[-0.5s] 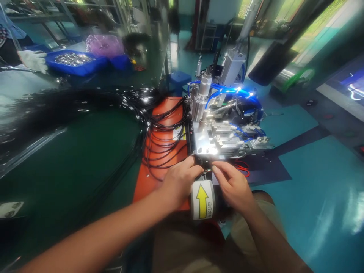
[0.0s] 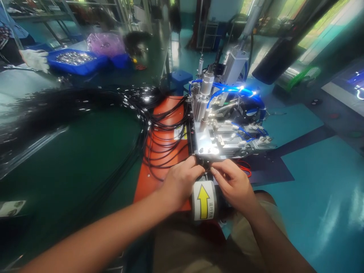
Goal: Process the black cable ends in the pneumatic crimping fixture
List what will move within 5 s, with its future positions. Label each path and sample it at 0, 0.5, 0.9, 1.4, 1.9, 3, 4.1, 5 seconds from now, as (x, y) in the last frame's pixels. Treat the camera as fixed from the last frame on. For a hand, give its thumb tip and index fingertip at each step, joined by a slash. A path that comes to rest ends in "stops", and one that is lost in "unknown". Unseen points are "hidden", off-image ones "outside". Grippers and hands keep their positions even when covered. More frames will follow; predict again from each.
black cable: hidden hidden hidden hidden hidden (130, 152) (146, 148) (213, 182)
left hand: (199, 173)/(203, 175) (199, 174)/(203, 175) (199, 174)/(203, 174) (191, 177)/(203, 177) (187, 172)/(191, 177) (124, 157)/(121, 158) (149, 153)/(147, 145) (208, 190)/(207, 188)
right hand: (214, 170)/(209, 169) (214, 169)/(211, 172) (215, 166)/(212, 171) (212, 167)/(212, 175) (210, 167)/(211, 175) (189, 214)/(186, 223) (192, 218)/(185, 220) (221, 187)/(220, 186)

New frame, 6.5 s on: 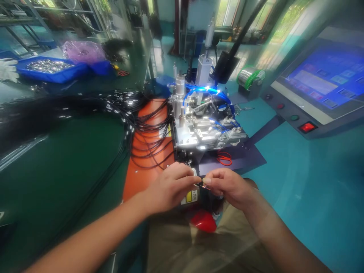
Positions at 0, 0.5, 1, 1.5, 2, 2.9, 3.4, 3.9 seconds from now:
black cable: (201, 182) (200, 186) (200, 187) stops
left hand: (191, 185)/(201, 183) (190, 183)/(199, 185) (190, 184)/(200, 186) (191, 185)/(200, 189) (191, 185)/(199, 189) (191, 186)/(200, 191) stops
right hand: (204, 180)/(213, 190) (211, 179)/(206, 170) (213, 187)/(202, 192) (206, 189)/(211, 196) (213, 192)/(203, 193) (204, 189)/(213, 196) (209, 192)/(203, 194) (203, 188)/(211, 197)

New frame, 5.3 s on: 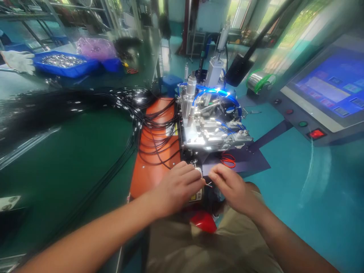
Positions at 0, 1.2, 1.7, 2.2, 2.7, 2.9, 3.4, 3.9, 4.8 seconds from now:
black cable: (206, 181) (198, 166) (205, 182) (199, 165) (197, 164) (198, 168) (203, 177) (196, 165) (195, 164)
left hand: (201, 184)/(203, 187) (196, 169)/(197, 173) (196, 181)/(204, 183) (198, 167)/(196, 175) (196, 168)/(196, 174) (195, 170)/(198, 174) (200, 180)/(201, 183) (194, 170)/(194, 172) (193, 170)/(193, 172)
right hand: (212, 173)/(213, 182) (205, 165)/(201, 168) (209, 178)/(212, 186) (207, 174)/(203, 168) (204, 165)/(201, 168) (202, 165)/(202, 173) (211, 166)/(214, 174) (208, 174)/(204, 161) (204, 178)/(198, 161)

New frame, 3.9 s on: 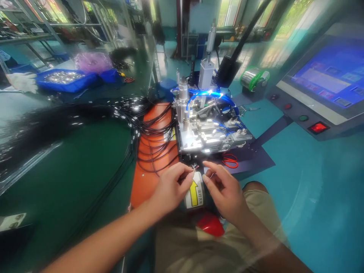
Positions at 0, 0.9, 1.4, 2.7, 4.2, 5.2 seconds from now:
left hand: (193, 176)/(193, 177) (192, 175)/(192, 177) (192, 174)/(192, 177) (192, 176)/(195, 176) (188, 172)/(192, 171) (181, 168)/(189, 166)
right hand: (207, 178)/(203, 165) (203, 183)/(196, 166) (201, 179)/(196, 171) (196, 173)/(198, 175) (204, 165)/(203, 166) (198, 160)/(199, 168)

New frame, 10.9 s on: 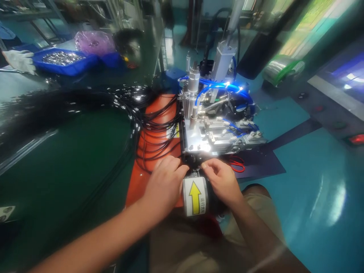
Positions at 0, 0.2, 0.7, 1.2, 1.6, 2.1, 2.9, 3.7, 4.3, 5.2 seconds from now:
black cable: (192, 168) (191, 170) (166, 168) stops
black cable: hidden hidden (127, 156) (125, 154) (160, 160) (202, 179) (202, 174) stops
left hand: (182, 175)/(186, 173) (181, 178)/(187, 172) (123, 162)/(117, 162) (118, 165)/(114, 167) (159, 164)/(165, 158) (198, 186)/(204, 179) (196, 183)/(195, 184) stops
right hand: (206, 164)/(204, 170) (207, 177)/(205, 181) (187, 204)/(180, 208) (184, 205)/(178, 210) (166, 231)/(164, 189) (206, 183)/(204, 180) (211, 177)/(209, 177) (211, 173)/(210, 180) (215, 173)/(213, 180) (209, 172)/(207, 178)

